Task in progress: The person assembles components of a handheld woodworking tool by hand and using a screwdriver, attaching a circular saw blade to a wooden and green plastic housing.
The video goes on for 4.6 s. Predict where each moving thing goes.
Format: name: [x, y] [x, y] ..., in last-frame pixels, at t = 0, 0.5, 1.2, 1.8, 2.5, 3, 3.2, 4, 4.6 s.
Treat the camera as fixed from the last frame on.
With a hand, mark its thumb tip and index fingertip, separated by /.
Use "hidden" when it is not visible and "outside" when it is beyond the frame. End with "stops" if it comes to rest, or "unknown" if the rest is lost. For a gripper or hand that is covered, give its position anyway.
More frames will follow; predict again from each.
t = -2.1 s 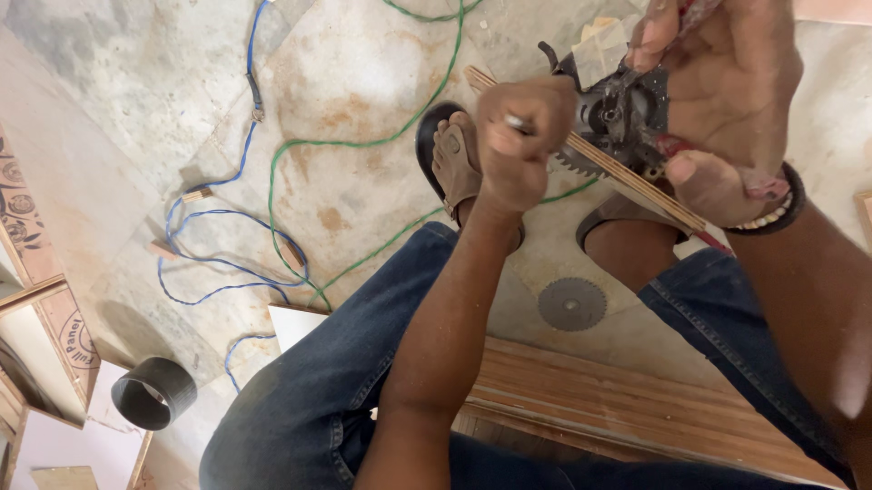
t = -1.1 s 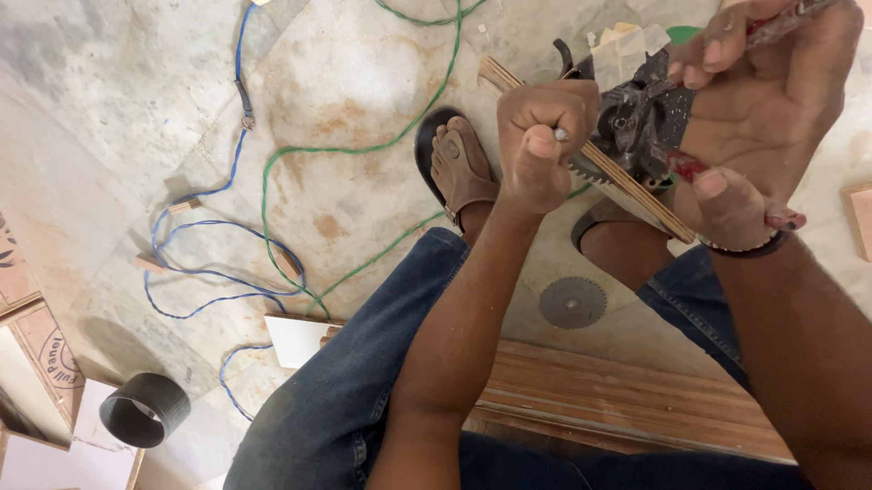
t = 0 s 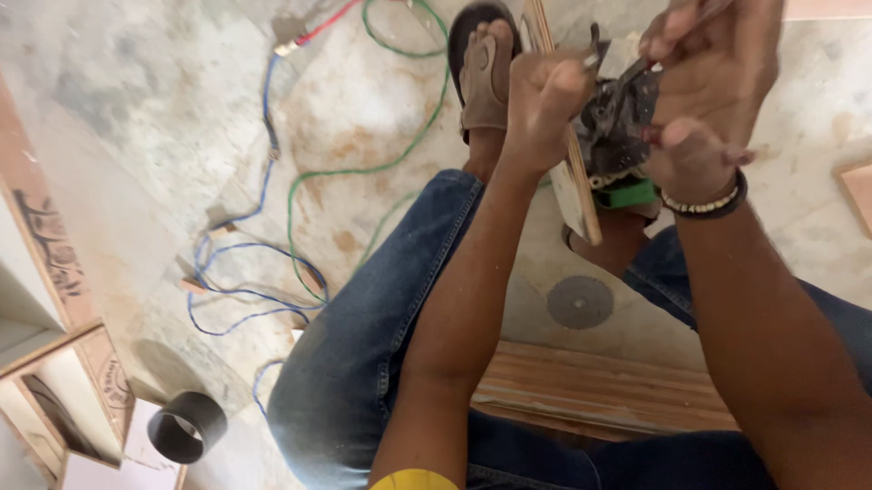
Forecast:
green circular saw with plywood base: [608, 129] [593, 116] [603, 131] [605, 129] [594, 138] [595, 137] [597, 128] [603, 131] [608, 126]
red-handled pliers: [649, 95] [643, 97] [638, 116] [638, 100] [630, 116] [631, 122] [635, 107] [619, 84] [630, 42]
thin metal screwdriver: [589, 61] hidden hidden [510, 207] [510, 207] [510, 207] [510, 207] hidden hidden
left hand: [567, 80]/[558, 112] [459, 6]/[490, 53] [554, 121]/[564, 141] [547, 124]/[564, 134] [547, 128]/[569, 139] [547, 130]/[569, 140] [548, 124]/[569, 139] [549, 119]/[568, 142] [548, 114]/[572, 132]
right hand: [667, 141]/outside [658, 139]/[705, 6] [669, 154]/[705, 15] [677, 133]/[730, 2] [662, 125]/[741, 15] [674, 141]/[762, 24] [682, 142]/[770, 20] [670, 155]/outside [723, 89]/outside

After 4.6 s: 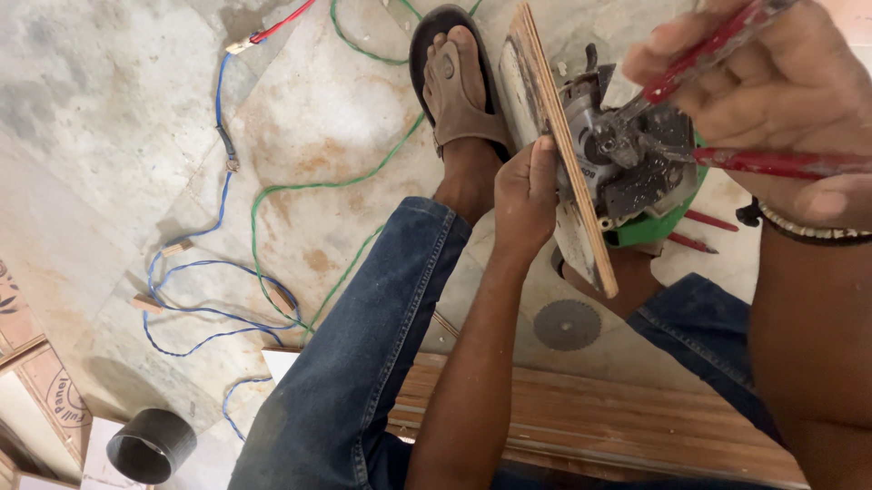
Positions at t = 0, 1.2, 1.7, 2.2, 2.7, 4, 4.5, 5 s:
green circular saw with plywood base: [610, 157] [612, 112] [612, 124] [610, 380] [562, 466] outside outside outside
red-handled pliers: [670, 125] [687, 107] [687, 120] [620, 216] [645, 241] [674, 277] [653, 276] [578, 229]
left hand: [544, 142]/[569, 159] [541, 119]/[568, 144] [542, 122]/[565, 149] [509, 149]/[531, 162] [509, 161]/[527, 160] [508, 182]/[524, 171] [514, 173]/[515, 170] [571, 193]/[572, 160]
right hand: [793, 208]/[699, 5] [764, 179]/[680, 65] [810, 189]/[719, 22] [664, 269]/[691, 86] [728, 263]/[768, 163] [791, 311]/[802, 215] [737, 303]/[746, 217] [612, 326]/[645, 200]

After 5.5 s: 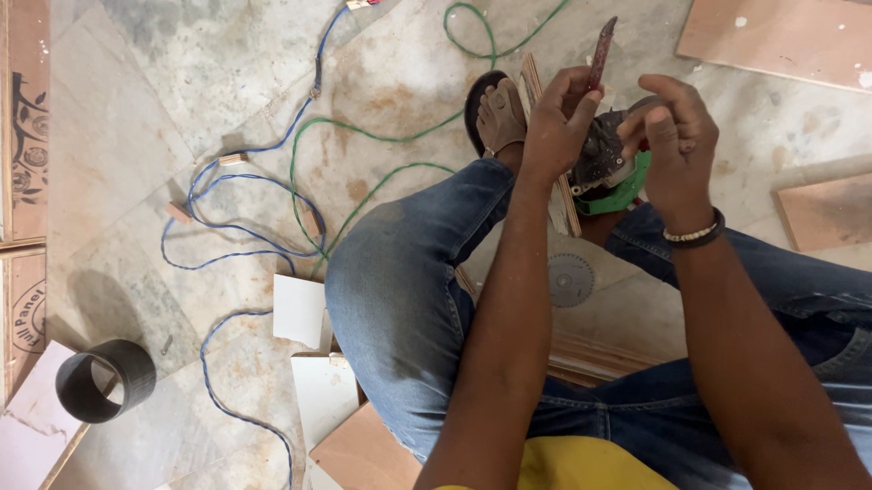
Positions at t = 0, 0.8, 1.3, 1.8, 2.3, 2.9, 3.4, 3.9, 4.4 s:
red-handled pliers: [602, 93] [605, 110] [613, 94] [625, 100] [629, 109] [620, 138] [650, 118] [632, 124] [616, 130]
thin metal screwdriver: hidden hidden [507, 243] [507, 243] [507, 243] [500, 219] [560, 214] [760, 196] [717, 164]
left hand: [596, 94]/[595, 74] [626, 157]/[598, 80] [652, 135]/[593, 80] [667, 117]/[605, 60] [688, 131]/[615, 72] [672, 123]/[613, 72] [669, 118]/[631, 67] unknown
right hand: [658, 109]/[642, 82] [659, 125]/[638, 60] [624, 105]/[623, 40] [626, 242]/[617, 253] [516, 270]/[511, 262] [517, 264]/[511, 266] [552, 318]/[535, 302] [735, 203]/[731, 201] [660, 181]/[660, 178]

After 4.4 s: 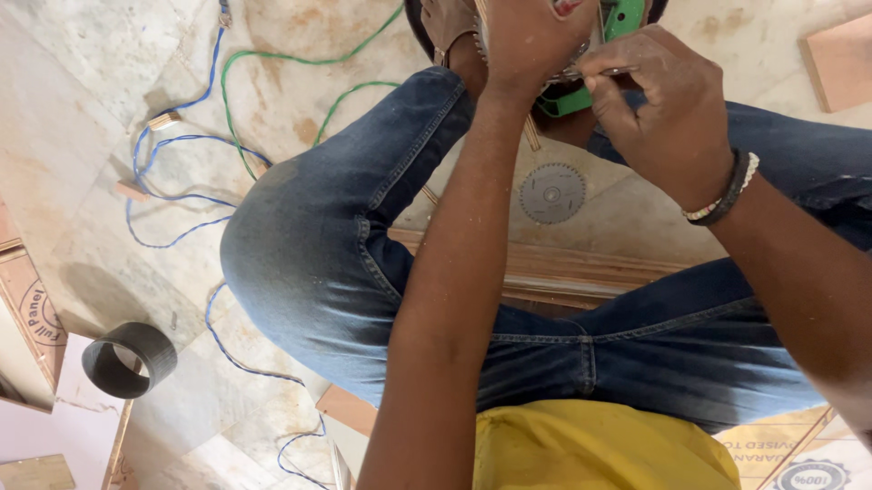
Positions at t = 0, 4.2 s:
green circular saw with plywood base: [579, 61] [618, 54]
red-handled pliers: [561, 7] [521, 33]
thin metal screwdriver: [599, 72] [564, 115]
right hand: [600, 77]/[599, 74] [532, 139]/[538, 143]

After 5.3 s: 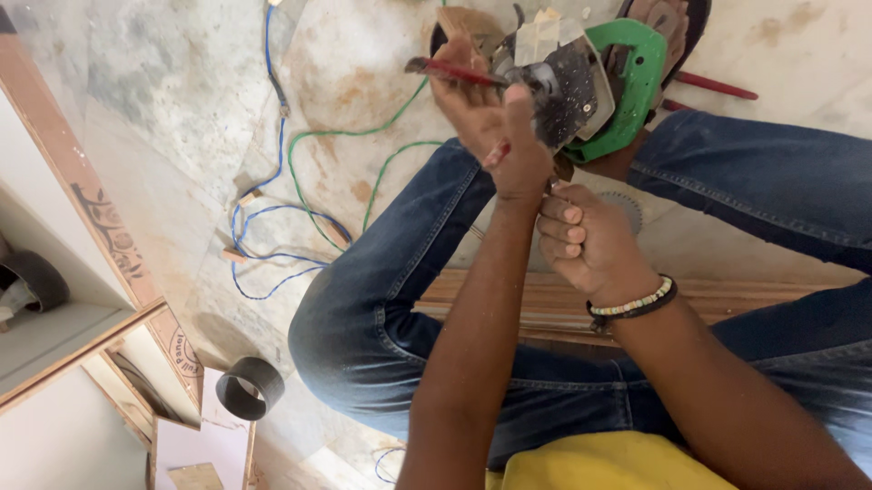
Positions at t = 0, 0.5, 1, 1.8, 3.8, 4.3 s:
green circular saw with plywood base: [572, 93] [566, 85] [554, 88] [562, 87] [563, 100] [563, 100]
red-handled pliers: [490, 95] [486, 88] [484, 85] [488, 84] [512, 119] [500, 132]
thin metal screwdriver: [552, 186] [550, 230] [546, 243] [538, 233] [557, 226] [557, 226]
left hand: [519, 93]/[449, 47] [508, 91]/[465, 45] [511, 93]/[467, 46] [518, 96]/[472, 42] [545, 119]/[520, 131] [538, 118]/[509, 128]
right hand: [559, 188]/[559, 192] [547, 190]/[535, 199] [537, 202]/[524, 217] [535, 182]/[513, 206] [452, 36]/[457, 51] [390, 49]/[411, 83]

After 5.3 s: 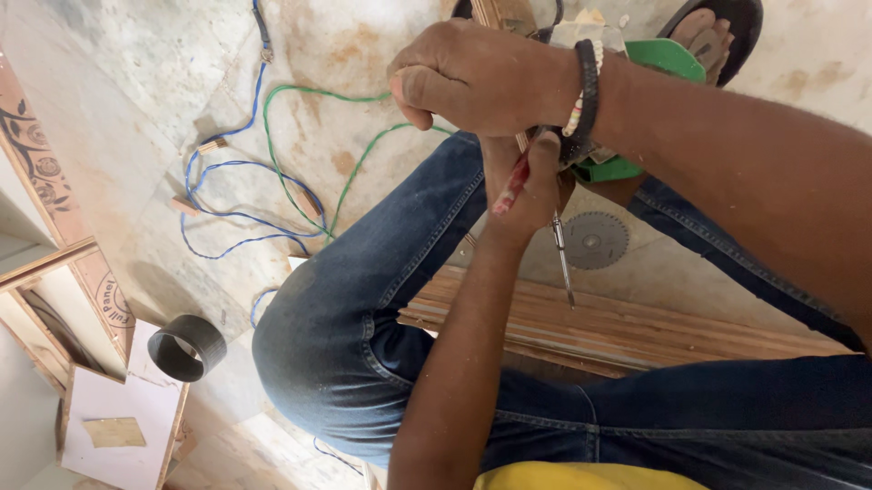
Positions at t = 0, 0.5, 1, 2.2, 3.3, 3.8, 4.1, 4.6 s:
green circular saw with plywood base: [593, 95] [593, 95] [593, 95] [586, 80] [634, 52] [652, 64] [652, 96] [593, 139]
red-handled pliers: [518, 163] [508, 155] [507, 138] hidden [539, 130] [580, 122] [571, 171] [579, 131]
thin metal screwdriver: [561, 252] [561, 252] [561, 252] [549, 176] [539, 244] stops
left hand: [555, 139]/[557, 122] [554, 135]/[541, 107] [585, 133]/[534, 81] [557, 181]/[556, 213] [535, 72]/[559, 34] [578, 79]/[604, 48] [582, 95]/[593, 53] [584, 110]/[554, 21]
right hand: [402, 87]/[438, 117] [474, 201]/[433, 117] [493, 167]/[423, 31] unknown

